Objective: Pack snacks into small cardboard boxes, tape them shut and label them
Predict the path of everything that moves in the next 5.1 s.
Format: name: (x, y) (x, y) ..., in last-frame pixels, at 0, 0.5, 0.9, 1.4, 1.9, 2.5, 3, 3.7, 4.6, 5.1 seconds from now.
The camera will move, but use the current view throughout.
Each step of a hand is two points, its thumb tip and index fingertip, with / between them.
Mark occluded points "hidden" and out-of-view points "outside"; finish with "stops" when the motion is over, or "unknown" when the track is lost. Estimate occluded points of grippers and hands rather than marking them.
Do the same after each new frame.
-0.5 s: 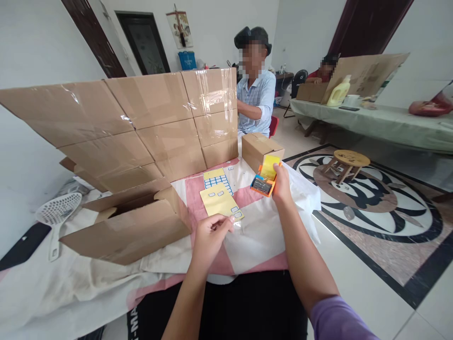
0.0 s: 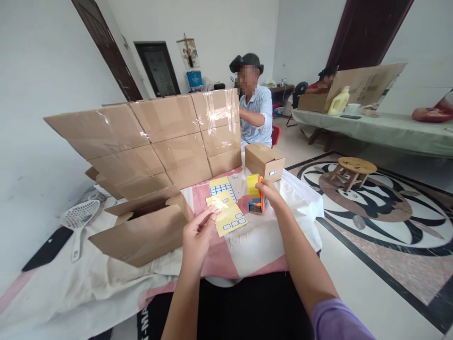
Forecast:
small cardboard box: (143, 229) (143, 229) (143, 229) (143, 229) (143, 229) (143, 229) (143, 229) (143, 229) (160, 233) (156, 233)
strip of clear tape: (218, 205) (218, 213) (219, 223) (200, 231) (205, 237) (208, 234) (206, 246) (204, 240) (196, 239) (150, 199)
left hand: (216, 214)/(215, 207) (211, 224)/(213, 216) (217, 227)/(219, 217) (173, 226)/(176, 223) (200, 236)/(203, 228) (203, 236)/(206, 232) (203, 246)/(204, 242) (200, 241)/(201, 232) (148, 214)/(150, 202) (153, 229)/(150, 213)
right hand: (255, 186)/(256, 185) (222, 206)/(223, 207) (224, 225)/(223, 231) (212, 239)/(217, 241) (212, 243)/(210, 244) (215, 247)/(212, 242) (212, 264)/(208, 255) (207, 252)/(205, 249) (197, 245)/(199, 243) (154, 201)/(158, 201)

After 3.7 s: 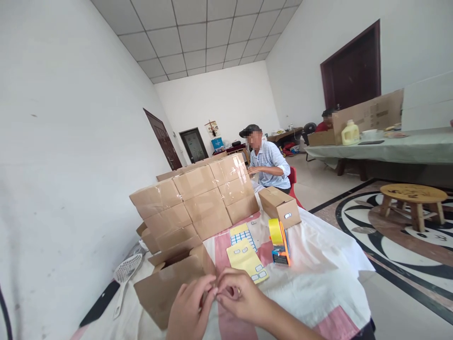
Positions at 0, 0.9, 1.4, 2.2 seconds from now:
small cardboard box: (172, 281) (183, 286) (177, 286) (170, 293)
strip of clear tape: (216, 288) (213, 292) (178, 248) (173, 269)
left hand: (212, 288)/(214, 280) (175, 264)/(177, 253) (178, 279)/(177, 263) (180, 284)/(172, 278)
right hand: (217, 300)/(216, 297) (213, 298)/(215, 296) (180, 250)/(183, 250) (179, 261)/(180, 243)

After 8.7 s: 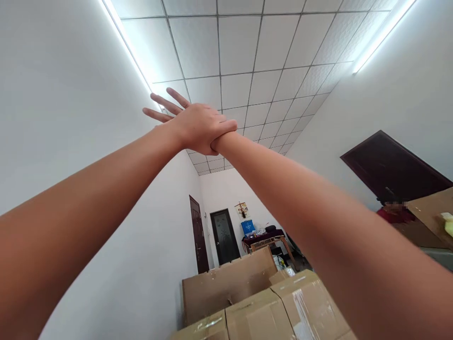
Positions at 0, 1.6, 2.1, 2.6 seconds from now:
left hand: (222, 147)/(230, 133) (196, 147)/(188, 125) (198, 167)/(193, 140) outside

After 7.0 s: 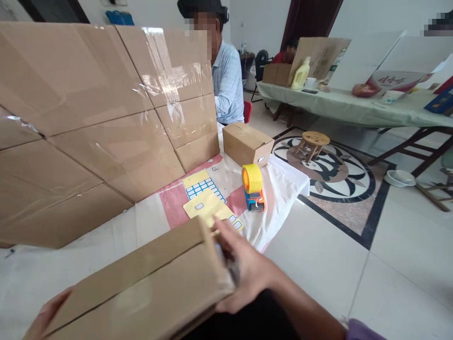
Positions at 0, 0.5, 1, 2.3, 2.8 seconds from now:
small cardboard box: (142, 288) (266, 225) (330, 193) (358, 216) (343, 197)
strip of clear tape: hidden hidden (341, 172) (359, 193) (350, 174)
small blue-edged white label: (262, 160) (262, 160) (262, 160) (278, 153) (203, 191)

